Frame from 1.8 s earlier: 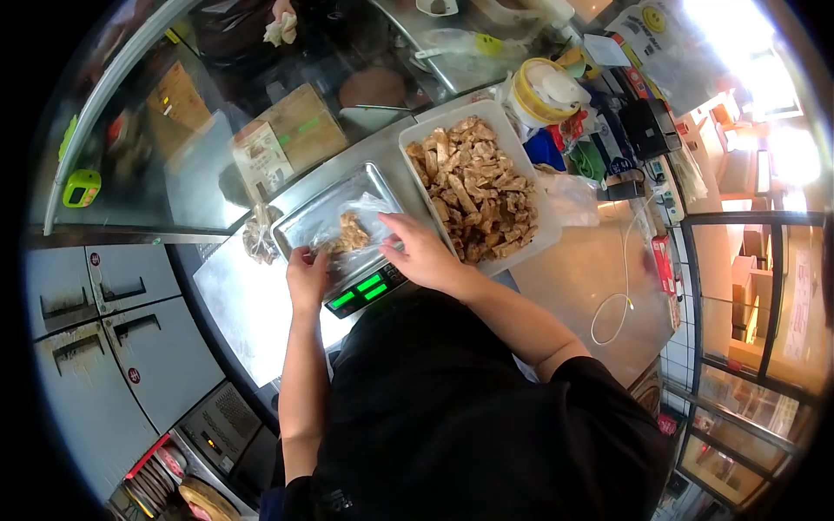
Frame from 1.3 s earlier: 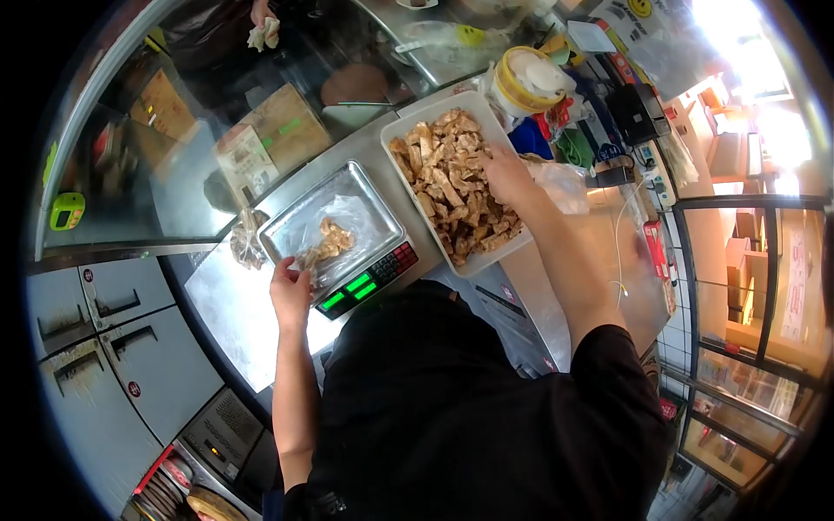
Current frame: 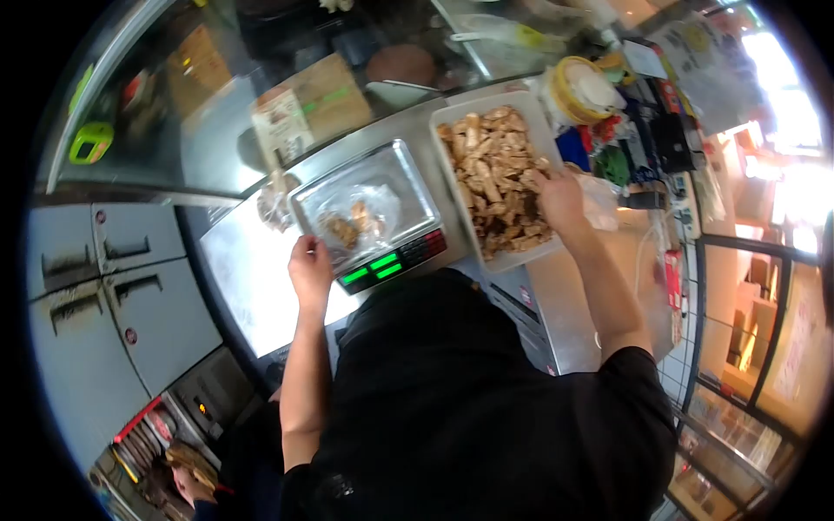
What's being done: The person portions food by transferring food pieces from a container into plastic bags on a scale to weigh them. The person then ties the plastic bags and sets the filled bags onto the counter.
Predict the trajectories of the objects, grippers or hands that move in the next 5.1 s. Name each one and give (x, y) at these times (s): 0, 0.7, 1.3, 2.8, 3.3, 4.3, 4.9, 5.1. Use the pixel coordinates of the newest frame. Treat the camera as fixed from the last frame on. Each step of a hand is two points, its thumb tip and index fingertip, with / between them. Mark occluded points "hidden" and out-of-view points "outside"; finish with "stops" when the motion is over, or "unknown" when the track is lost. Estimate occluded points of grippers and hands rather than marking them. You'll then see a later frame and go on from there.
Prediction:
clear plastic bag with meat pieces: (357, 221) (361, 218) (353, 220) (367, 217) (358, 216) (373, 207) stops
cooked meat piece: (532, 178) (534, 174) (360, 222) hidden hidden hidden hidden hidden
long pale meat piece: hidden hidden hidden (507, 166) (362, 218) hidden hidden hidden
cooked meat piece: hidden hidden hidden hidden hidden hidden (516, 164) (497, 172)
right hand: (544, 191)/(538, 171) (538, 185)/(534, 172) (390, 223)/(384, 199) (528, 183)/(509, 163) (371, 209)/(372, 204) (497, 195)/(508, 158) (525, 173)/(529, 156) (504, 184)/(496, 167)

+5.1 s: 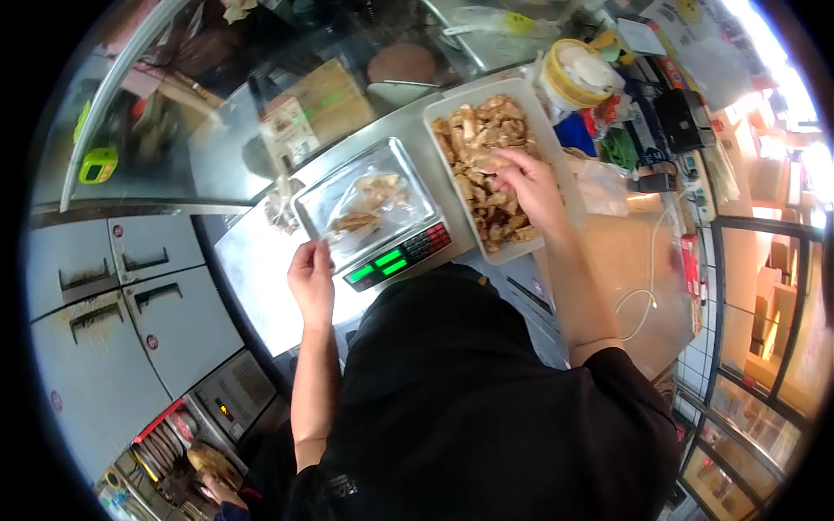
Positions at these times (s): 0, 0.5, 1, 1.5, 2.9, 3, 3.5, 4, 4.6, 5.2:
cooked meat piece: (489, 160) (380, 205) hidden hidden hidden hidden hidden hidden hidden hidden
golden brown meat piece: hidden hidden hidden hidden hidden hidden (473, 152) (448, 179) (382, 210) (382, 210)
left hand: (323, 244)/(328, 246) (328, 245)/(332, 249) (325, 244)/(331, 249) (325, 244)/(330, 247) (322, 246)/(310, 233) (319, 246)/(309, 235) (312, 246)/(303, 236) (305, 252)/(297, 243) stops
right hand: (495, 172)/(488, 156) (383, 220)/(386, 187) (492, 183)/(495, 158) (496, 176)/(501, 157) (486, 151)/(478, 141) (484, 153)/(480, 146) (475, 158)/(473, 142) (466, 182)/(459, 163) (415, 219)/(411, 192) (478, 195)/(473, 175)

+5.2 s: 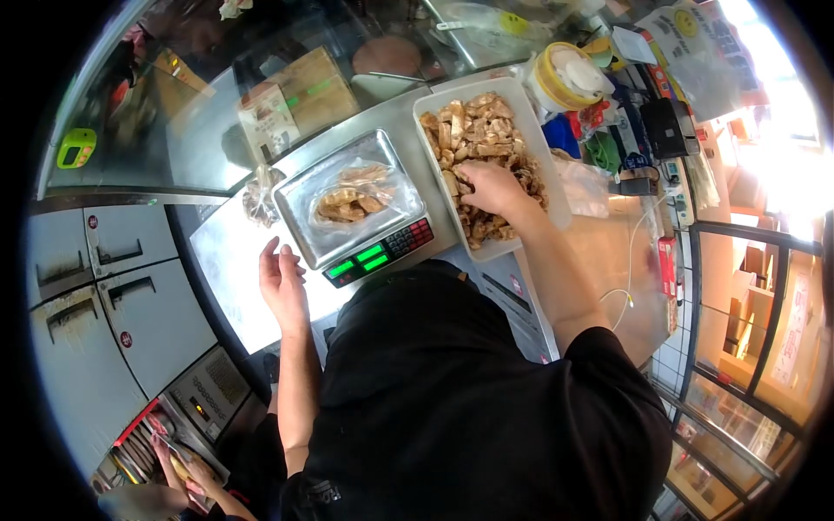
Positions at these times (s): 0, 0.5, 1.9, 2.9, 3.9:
long brown meat piece: hidden hidden (423, 182) (349, 200) hidden
right hand: (465, 192)/(460, 172) (460, 185)/(450, 177) (443, 181)/(440, 170) (367, 207)/(366, 184) (398, 164)/(394, 140)

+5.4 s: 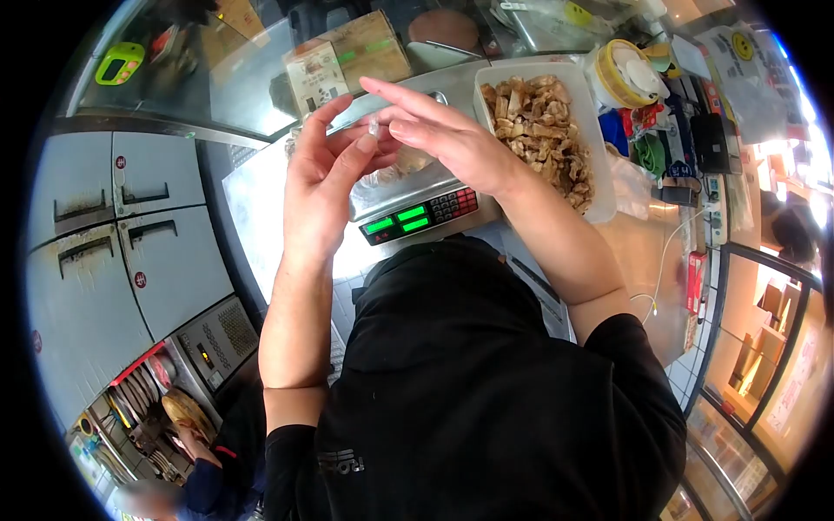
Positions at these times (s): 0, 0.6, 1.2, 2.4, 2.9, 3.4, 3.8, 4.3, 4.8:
clear plastic bag with meat pieces: (394, 159) (391, 161) (391, 179) (388, 168) (388, 149) (412, 179) (410, 174) (402, 180) (403, 197)
left hand: (367, 136)/(353, 99) (359, 142)/(350, 103) (375, 169)/(373, 149) (384, 180)/(365, 159) (326, 170)/(318, 132) (403, 170)/(397, 149) (382, 158)/(389, 154) (374, 172)/(379, 166) (376, 179)/(388, 160)
right hand: (396, 125)/(368, 85) (388, 127)/(359, 88) (407, 157)/(390, 133) (426, 148)/(402, 131) (460, 132)/(430, 104) (420, 163)/(401, 137) (423, 196)/(414, 166) (434, 156)/(420, 135) (410, 178)/(397, 145)

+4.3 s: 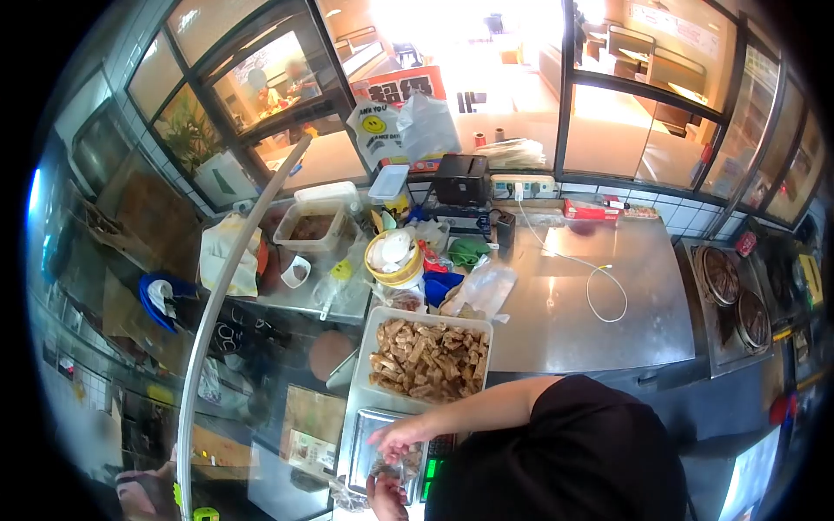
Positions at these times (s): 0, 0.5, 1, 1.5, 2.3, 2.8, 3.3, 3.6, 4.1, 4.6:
clear plastic bag with meat pieces: (395, 466) (399, 475) (396, 472) (391, 457) (348, 517) stops
clear plastic bag: (486, 288) (486, 288) (486, 288) (486, 288) (486, 288) (486, 288) (486, 288) (480, 287) (482, 290) (452, 281)
left hand: (382, 477)/(384, 471) (376, 483)/(374, 468) (374, 484)/(374, 471) (399, 466)/(398, 471) outside outside (347, 513)/(342, 512) (352, 499)/(347, 498) (359, 459)/(353, 454) (393, 410)/(386, 402)
right hand: (379, 449)/(369, 445) (382, 469)/(366, 461) (395, 470)/(375, 459) (385, 458)/(367, 444) (421, 355)/(415, 335) (513, 292)/(515, 282) (493, 293)/(494, 276) (495, 288)/(494, 276) (497, 285)/(497, 278) (469, 284)/(465, 281)

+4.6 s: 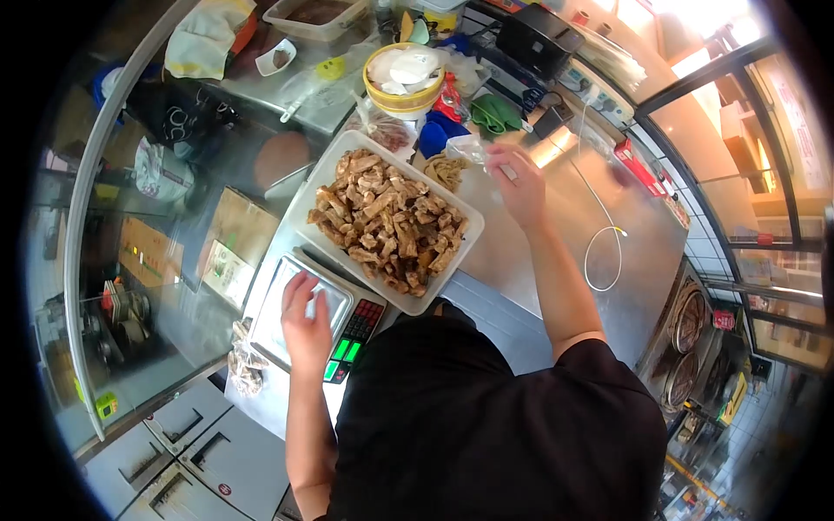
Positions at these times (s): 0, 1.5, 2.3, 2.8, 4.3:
clear plastic bag: (474, 152) (321, 276) (261, 354) (293, 376) (292, 342)
left hand: (321, 294)/(316, 280) (297, 307)/(300, 306) (278, 389)/(272, 380) (279, 390)/(278, 388) (294, 378)/(262, 360)
right hand: (493, 167)/(491, 161) (462, 180)/(456, 177) (290, 348)/(289, 342) (309, 347)/(307, 338) (362, 286)/(329, 283)

